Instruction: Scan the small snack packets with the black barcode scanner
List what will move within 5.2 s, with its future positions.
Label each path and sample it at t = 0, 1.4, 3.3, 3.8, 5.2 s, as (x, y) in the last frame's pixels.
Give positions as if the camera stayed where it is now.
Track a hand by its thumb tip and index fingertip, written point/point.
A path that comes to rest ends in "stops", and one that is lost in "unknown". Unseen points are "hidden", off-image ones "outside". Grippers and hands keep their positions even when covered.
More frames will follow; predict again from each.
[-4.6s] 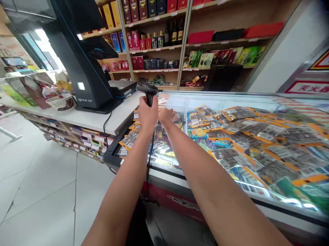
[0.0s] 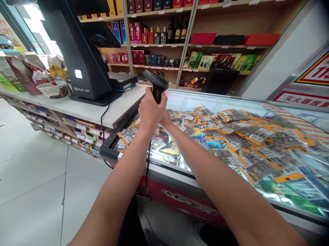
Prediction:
black barcode scanner: (157, 87) (189, 122) (178, 98) (174, 98) (163, 96)
left hand: (165, 91)/(157, 92) (191, 115)/(193, 129) (176, 88)/(186, 97) (171, 84)/(182, 96) (162, 83)/(166, 95)
right hand: (151, 114)/(152, 113) (231, 91)/(224, 103) unknown

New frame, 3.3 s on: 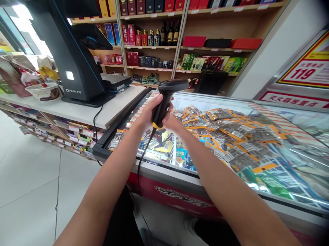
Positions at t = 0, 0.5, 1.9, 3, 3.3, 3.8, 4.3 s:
black barcode scanner: (166, 98) (164, 99) (155, 97) (177, 111) (178, 112) (160, 97) (155, 95)
left hand: (163, 90)/(173, 98) (158, 86)/(170, 97) (150, 84)/(156, 96) (175, 109)/(176, 114) (174, 111)/(175, 117) (158, 88)/(162, 97) (152, 81)/(163, 93)

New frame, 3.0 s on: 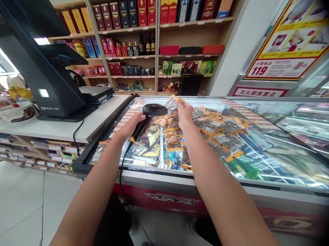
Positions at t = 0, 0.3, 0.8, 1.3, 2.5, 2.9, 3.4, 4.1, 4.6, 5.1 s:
black barcode scanner: (148, 117) (150, 118) (129, 107) (124, 106) (143, 110) (142, 110) (132, 126) (134, 131) stops
small orange-edged snack packet: (99, 152) (99, 152) (99, 152) (99, 152) (167, 106) (165, 108) (162, 119) hidden hidden hidden
left hand: (147, 115)/(152, 119) (148, 117)/(152, 122) (130, 98)/(137, 105) (122, 92)/(137, 102) (143, 109)/(147, 113) (144, 109)/(144, 113) (138, 129)/(131, 132) (122, 122)/(124, 124) (133, 127)/(118, 99) (116, 129)/(116, 117)
right hand: (176, 100)/(176, 104) (176, 99)/(177, 104) (139, 126)/(138, 124) (112, 142)/(111, 135) (169, 101)/(170, 102) (167, 104)/(167, 104) (164, 116)/(168, 113) (165, 120)/(162, 115) (174, 124)/(189, 92) (159, 128)/(157, 125)

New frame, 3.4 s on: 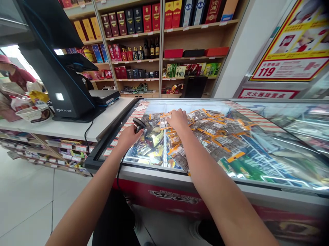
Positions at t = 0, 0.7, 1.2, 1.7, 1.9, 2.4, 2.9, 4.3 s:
black barcode scanner: (138, 127) (140, 132) (140, 132) (140, 132) (140, 132) (145, 126) (215, 110) (194, 126)
left hand: (143, 130)/(136, 132) (128, 123)/(130, 125) (139, 127)/(126, 103) (123, 129)/(123, 119) (125, 136)/(126, 132) (124, 137)/(125, 132) (184, 157)/(167, 150) (157, 114)/(155, 114)
right hand: (168, 118)/(172, 115) (168, 122)/(166, 117) (176, 125)/(190, 97) (162, 129)/(161, 126) (139, 139)/(144, 142) (141, 128)/(144, 126) (213, 107)/(208, 111) (189, 125)/(189, 130)

